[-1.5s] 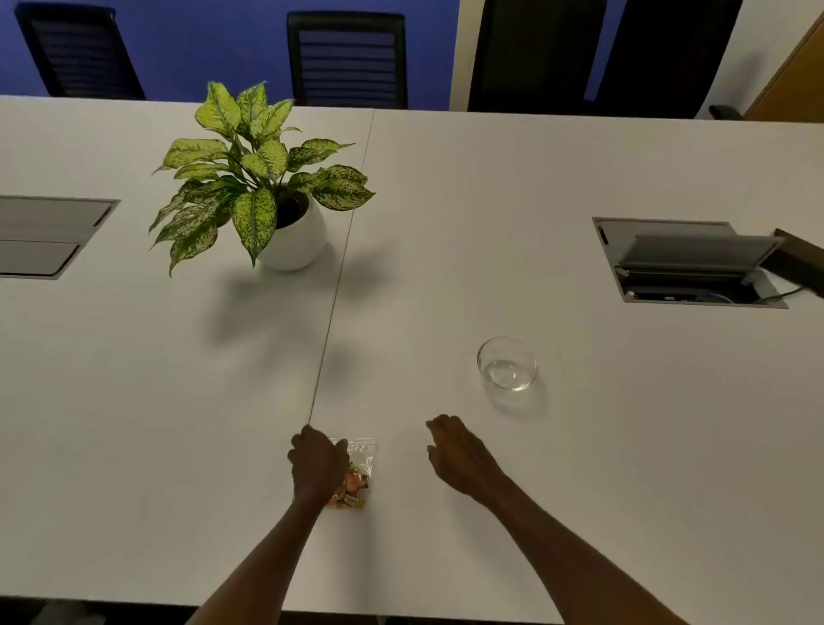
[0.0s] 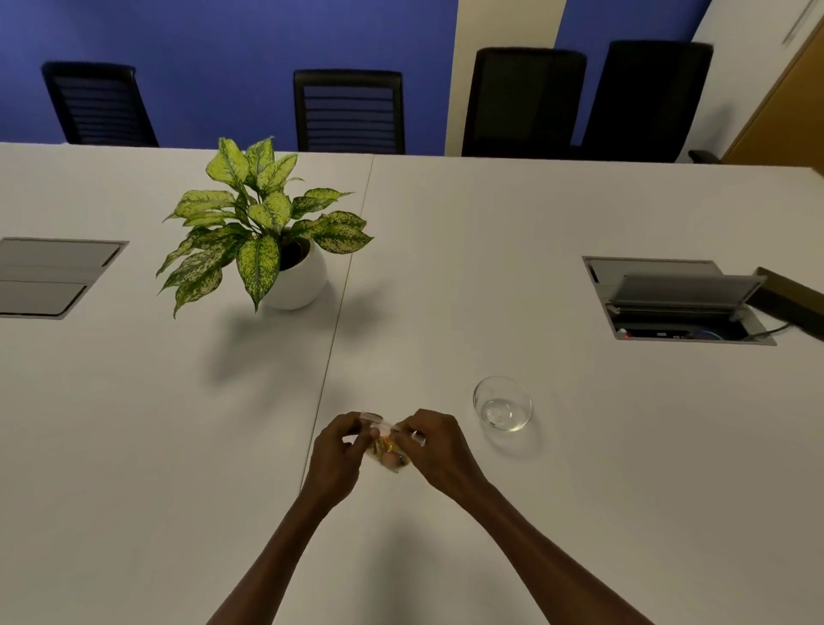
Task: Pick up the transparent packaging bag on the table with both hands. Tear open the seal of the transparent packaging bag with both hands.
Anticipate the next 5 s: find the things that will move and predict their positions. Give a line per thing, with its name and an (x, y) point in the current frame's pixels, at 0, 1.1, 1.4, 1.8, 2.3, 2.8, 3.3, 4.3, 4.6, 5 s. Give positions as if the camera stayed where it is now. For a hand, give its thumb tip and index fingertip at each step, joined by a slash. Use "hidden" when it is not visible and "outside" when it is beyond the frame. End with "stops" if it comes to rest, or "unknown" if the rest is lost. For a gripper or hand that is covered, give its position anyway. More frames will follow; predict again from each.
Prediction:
transparent zip bag: (386, 442) (477, 380) (482, 379) (487, 398) (488, 410) (494, 424) (489, 414) (493, 385) (491, 386) (488, 377)
bunch of colorful wrapped candies: (390, 450) hidden hidden hidden hidden hidden hidden (488, 379) (484, 389) (480, 382)
left hand: (373, 431)/(379, 426) (462, 375)/(479, 371) (467, 379)/(486, 381) (478, 384)/(479, 380) (472, 393)/(488, 391) (477, 409)/(496, 406) (486, 392)/(498, 394) (480, 367)/(494, 370) (469, 363)/(475, 366) (462, 356)/(468, 360)
right hand: (396, 431)/(395, 436) (472, 380)/(464, 369) (481, 379)/(473, 377) (478, 385)/(471, 386) (486, 389)/(476, 395) (488, 407)/(482, 399) (489, 390)/(485, 389) (507, 364)/(500, 372) (522, 371)/(524, 380) (511, 362)/(512, 356)

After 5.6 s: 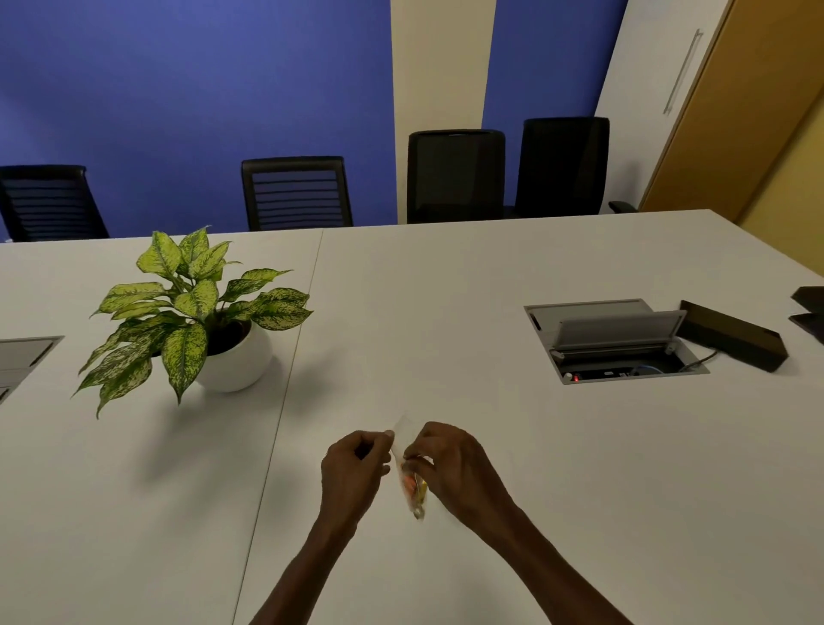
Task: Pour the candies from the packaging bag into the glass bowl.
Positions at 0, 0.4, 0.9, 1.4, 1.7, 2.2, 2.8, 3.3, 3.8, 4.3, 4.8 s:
transparent zip bag: (411, 474) (420, 478) (431, 477) (440, 474) (444, 472) (451, 469) (448, 455) (443, 430) (443, 435) (434, 425) (424, 429)
bunch of colorful wrapped candies: (413, 491) (416, 500) (419, 490) (431, 483) (451, 474) stops
left hand: (387, 434)/(392, 442) (405, 469)/(432, 479) (408, 475)/(417, 476) (410, 477)/(419, 477) (418, 470)/(422, 469) (422, 466)/(421, 454) (428, 481)/(425, 467) (428, 457)/(418, 434) (428, 449)/(430, 425) (424, 445)/(413, 409) (413, 442)/(404, 411)
right hand: (412, 456)/(410, 461) (428, 460)/(428, 457) (462, 458)/(463, 461) (470, 471)/(470, 476) (477, 480)/(474, 479) (484, 474)/(479, 471) (475, 447)/(471, 437) (458, 454)/(452, 430) (453, 441)/(446, 411) (456, 436)/(451, 400) (449, 444)/(444, 414)

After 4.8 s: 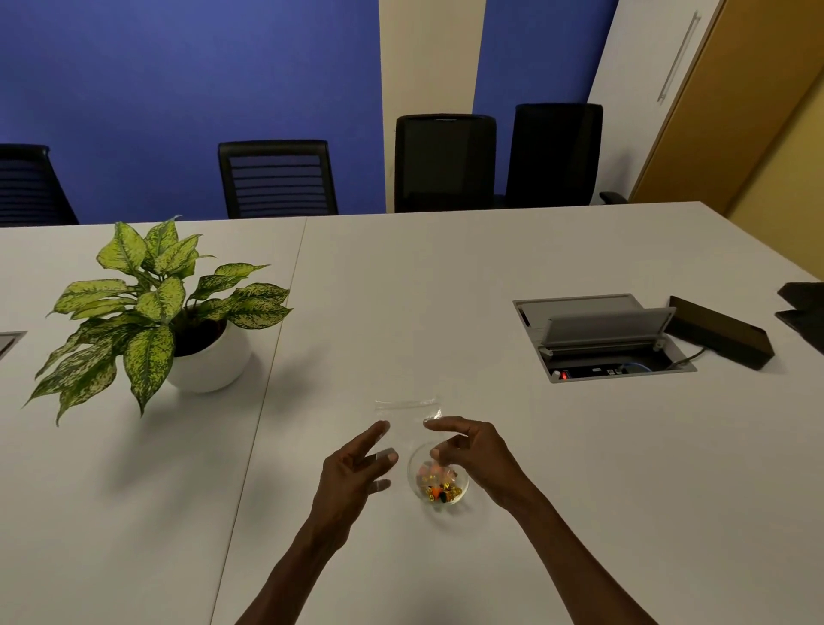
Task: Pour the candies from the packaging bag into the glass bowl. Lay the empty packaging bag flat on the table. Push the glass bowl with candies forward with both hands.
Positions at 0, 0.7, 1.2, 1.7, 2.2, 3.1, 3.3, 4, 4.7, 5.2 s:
transparent zip bag: (407, 441) (355, 521) (303, 599) (278, 609) (280, 609) (274, 617) (269, 608) stops
left hand: (395, 456)/(386, 421) (327, 520)/(314, 511) (271, 591)/(262, 587) (250, 621)/(244, 582) outside/(247, 581) outside/(234, 585) outside/(236, 587) (344, 559)/(345, 536) (400, 482)/(394, 476) (412, 470)/(415, 474)
right hand: (433, 456)/(428, 424) (386, 523)/(378, 513) (330, 598)/(325, 584) (308, 622)/(300, 574) outside/(301, 607) outside/(290, 578) (301, 622)/(300, 567) (428, 538)/(433, 528) (470, 480)/(472, 492) (467, 476)/(478, 486)

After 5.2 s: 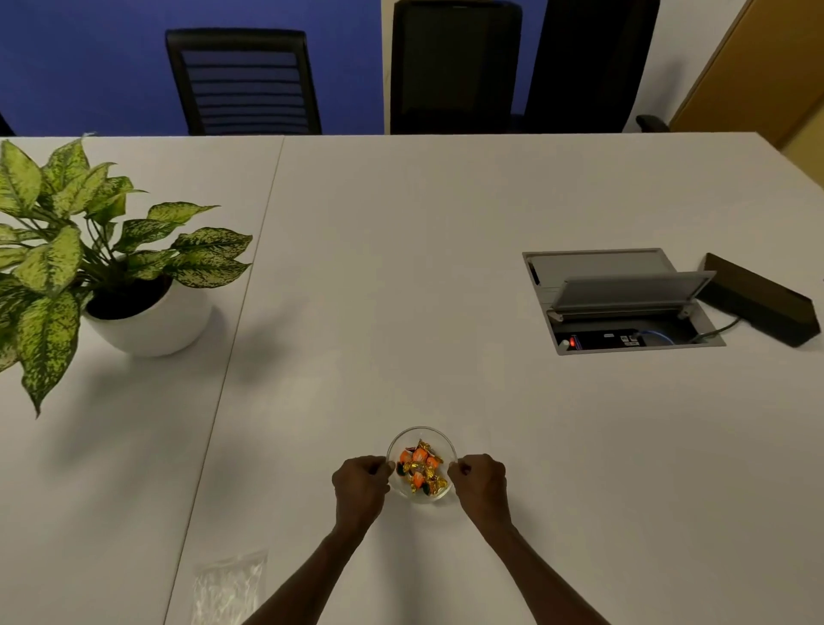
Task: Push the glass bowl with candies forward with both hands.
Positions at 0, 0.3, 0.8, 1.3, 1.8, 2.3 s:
small glass bowl: (421, 464) (414, 448) (385, 349) (375, 314) stops
bunch of colorful wrapped candies: (421, 469) (412, 453) (385, 354) (375, 320) stops
left hand: (391, 464)/(395, 467) (383, 447)/(388, 447) (354, 343)/(356, 343) (347, 310)/(348, 311) stops
right hand: (455, 469)/(466, 488) (447, 454)/(458, 471) (413, 349)/(421, 367) (403, 310)/(408, 324) (400, 309)/(405, 324) (395, 308)/(402, 322)

